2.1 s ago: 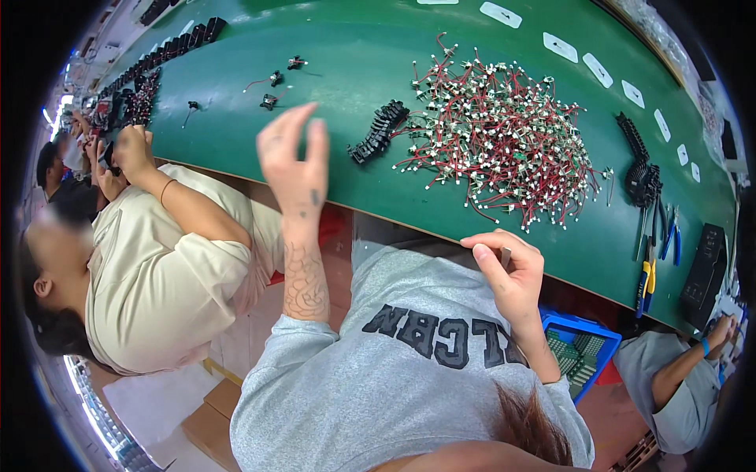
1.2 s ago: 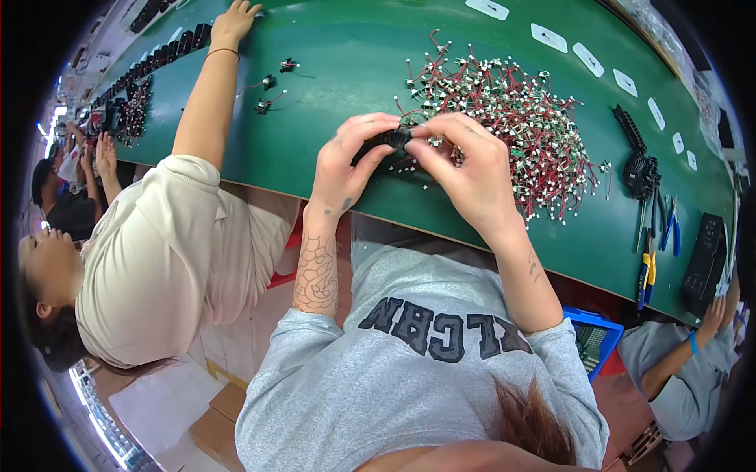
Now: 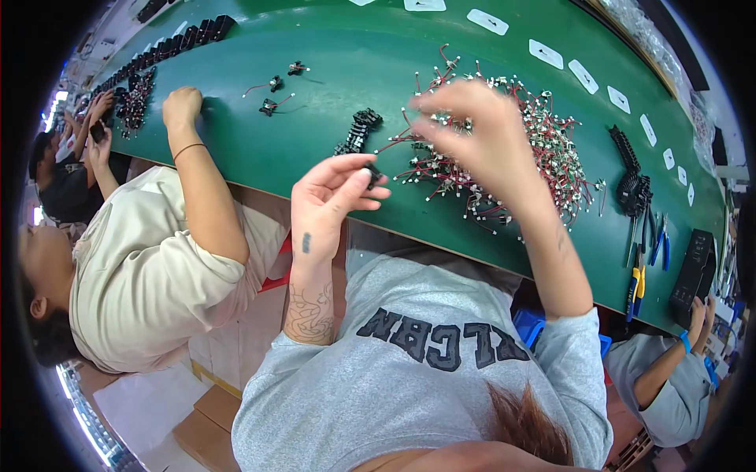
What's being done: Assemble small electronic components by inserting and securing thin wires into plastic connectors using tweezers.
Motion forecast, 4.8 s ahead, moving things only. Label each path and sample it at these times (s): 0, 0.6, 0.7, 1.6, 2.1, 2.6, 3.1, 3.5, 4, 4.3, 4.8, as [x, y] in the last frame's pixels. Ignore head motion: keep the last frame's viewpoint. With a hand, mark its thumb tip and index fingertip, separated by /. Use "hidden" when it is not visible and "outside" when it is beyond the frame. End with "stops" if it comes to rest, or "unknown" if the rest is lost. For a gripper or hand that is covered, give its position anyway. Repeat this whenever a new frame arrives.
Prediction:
metal tweezers: hidden [481, 74] [503, 109] [529, 236] [522, 247] [512, 267] [510, 260] [586, 242] [565, 272] [563, 271] [548, 275]
black plastic connector: [372, 176] [380, 165] [403, 170] [487, 202] [488, 199] [491, 206] [488, 200] [486, 206] [491, 240] [491, 244] [483, 246]
red wire with small circuit board: hidden [441, 96] [458, 128] [489, 220] [493, 220] [493, 224] [490, 221] [505, 229] [510, 263] [518, 261] [499, 281]
left hand: [366, 177]/[369, 156] [372, 175]/[370, 144] [394, 181]/[394, 148] [471, 219]/[477, 189] [477, 207]/[481, 181] [481, 217]/[489, 188] [477, 212]/[484, 186] [475, 215]/[480, 196] [472, 239]/[477, 223] [478, 246]/[480, 230] [470, 254]/[478, 230]
right hand: [425, 134]/[415, 107] [454, 98]/[441, 86] [471, 138]/[456, 127] [505, 220]/[501, 200] [506, 221]/[506, 208] [507, 226]/[506, 215] [499, 222]/[500, 210] [628, 236]/[571, 223] [524, 283]/[529, 246] [520, 285]/[522, 254] [507, 290]/[516, 259]

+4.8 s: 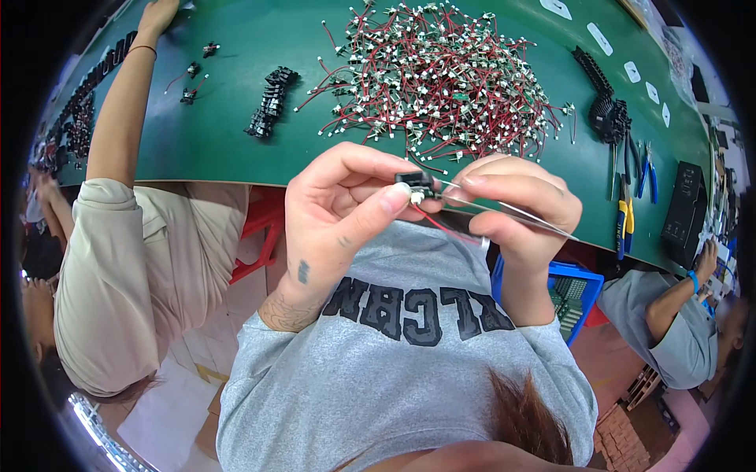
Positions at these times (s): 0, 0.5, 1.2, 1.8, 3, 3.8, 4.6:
metal tweezers: [508, 210] [503, 208] [504, 217] [474, 246] [466, 240] [526, 194] hidden
black plastic connector: [415, 184] [413, 176] [422, 181] [417, 171] [408, 167] [405, 154] [229, 98]
red wire with small circuit board: [443, 225] [451, 206] [453, 215] [452, 198] [443, 169] [388, 126] [204, 102]
left hand: [400, 197]/[404, 165] [412, 199]/[419, 156] [412, 196]/[420, 161] [408, 190]/[415, 154] [398, 175]/[409, 153] [384, 160]/[395, 130] [214, 111]/[218, 90]
right hand: [456, 235]/[458, 193] [451, 219]/[455, 179] [449, 215]/[451, 187] [423, 211]/[428, 193] [428, 203]/[428, 185] [501, 174]/[479, 159] unknown

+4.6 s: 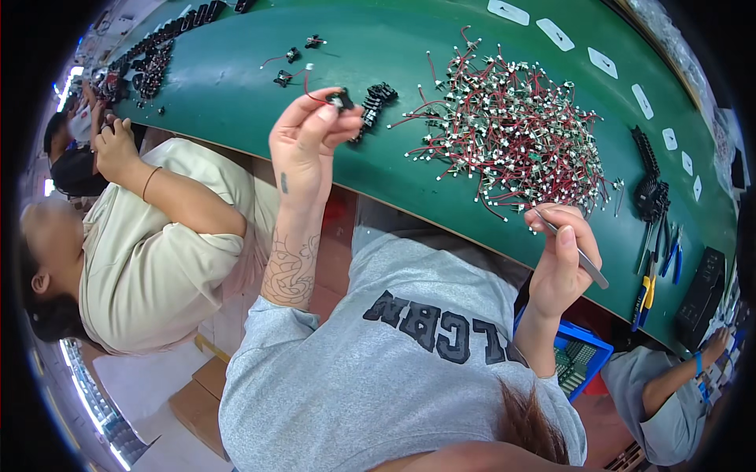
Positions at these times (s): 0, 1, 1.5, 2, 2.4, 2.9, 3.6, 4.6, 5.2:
metal tweezers: hidden [557, 246] [506, 154] [453, 88] [419, 54] [464, 18] hidden hidden hidden
black plastic connector: [340, 101] [276, 89] stops
red wire with small circuit board: [312, 96] [261, 91] stops
black plastic connector: hidden hidden [372, 90] [385, 79] [390, 72] [380, 63] [678, 50] hidden hidden
left hand: [323, 108]/[329, 89] [381, 98]/[375, 79] [379, 100]/[373, 81] [389, 94]/[388, 70] [401, 83]/[400, 61] [382, 69]/[377, 49] unknown

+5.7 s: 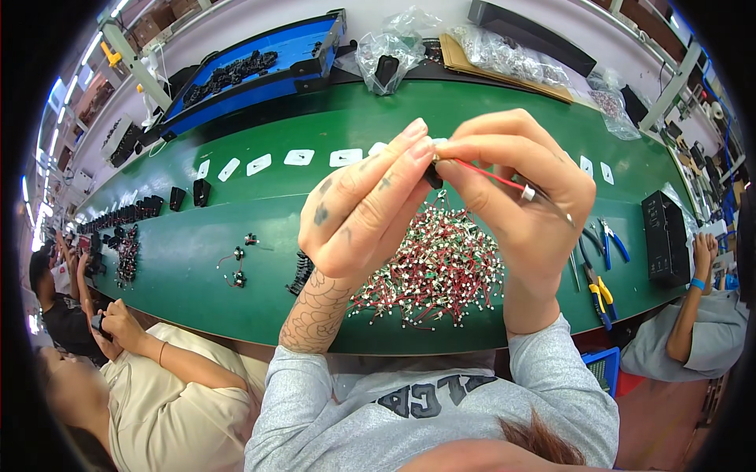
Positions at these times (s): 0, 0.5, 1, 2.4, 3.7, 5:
metal tweezers: [553, 208] [508, 230] [590, 212] [517, 206] [506, 211] [512, 257]
black plastic connector: [432, 173] [423, 128] [417, 149] [426, 179] [418, 193] [416, 200]
red wire with small circuit board: [484, 173] [451, 180] [420, 211] [451, 247] [449, 259] [445, 270]
left hand: [412, 166]/[424, 140] [421, 160]/[408, 106] [405, 169]/[426, 117] [408, 199]/[420, 151] [405, 216]/[407, 168] [402, 216]/[408, 176]
right hand: [448, 169]/[447, 152] [445, 160]/[442, 143] [640, 187]/[535, 137] [463, 221]/[453, 179] [453, 230]/[461, 195] [458, 237]/[440, 213]

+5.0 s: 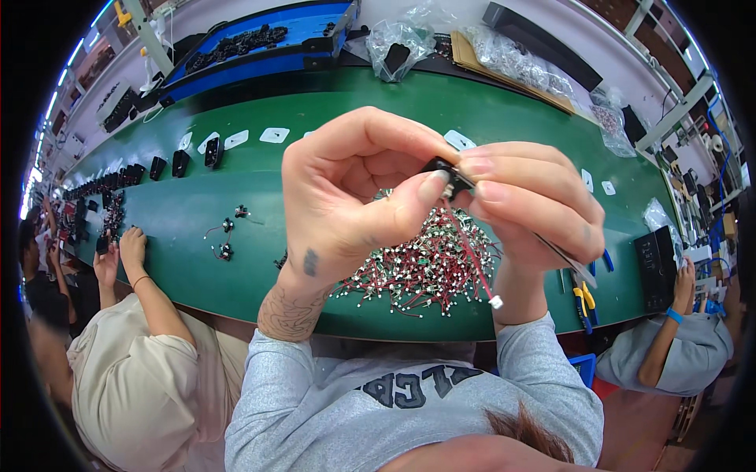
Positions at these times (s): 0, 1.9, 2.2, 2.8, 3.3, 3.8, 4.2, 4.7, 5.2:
metal tweezers: [541, 238] hidden hidden hidden [615, 279] [615, 321] [612, 351] [518, 319] [631, 196]
black plastic connector: [446, 176] hidden hidden hidden hidden hidden hidden [416, 298] [515, 135]
red wire with small circuit board: [469, 248] hidden hidden hidden hidden hidden hidden [419, 322] [486, 77]
left hand: [431, 190]/[440, 151] [365, 299]/[360, 285] [391, 305]/[389, 285] [391, 276]/[389, 259] [385, 277]/[380, 260] [395, 302]/[392, 283] [379, 312]/[377, 299] [406, 321]/[406, 283] [493, 182]/[494, 96]

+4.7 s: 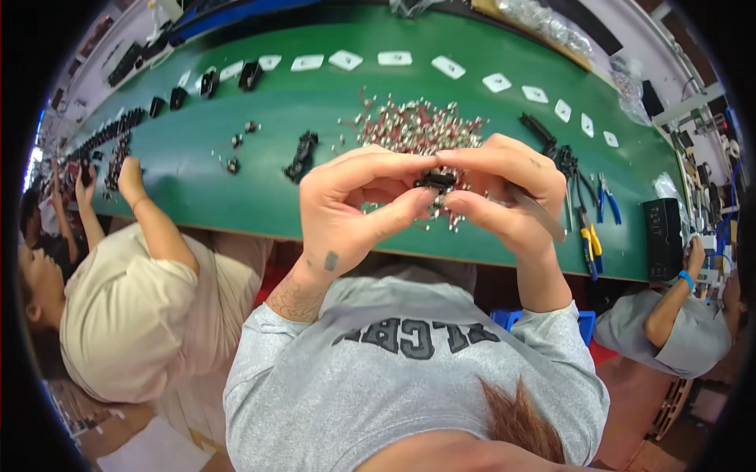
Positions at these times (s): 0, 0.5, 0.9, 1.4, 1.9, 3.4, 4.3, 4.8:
metal tweezers: [534, 210] [634, 101] [614, 139] [608, 124] [608, 95] [509, 98] [380, 105] [341, 111]
black plastic connector: [436, 181] [531, 33] [510, 46] [510, 65] [511, 41] [429, 145] hidden hidden
red wire with small circuit board: [438, 205] outside [521, 77] [546, 115] [562, 74] [472, 156] hidden hidden
left hand: [425, 204]/[428, 164] [512, 64]/[513, 2] [490, 73]/[496, 28] [472, 80]/[487, 50] [475, 60]/[493, 28] [420, 159]/[420, 131] [275, 173]/[264, 161] [319, 144]/[314, 137]
right hand: [456, 204]/[445, 160] [531, 59]/[548, 29] [527, 75]/[536, 55] [514, 92]/[520, 71] [509, 63]/[526, 46] [450, 141]/[444, 145] [364, 115]/[370, 114] [343, 125]/[344, 119]

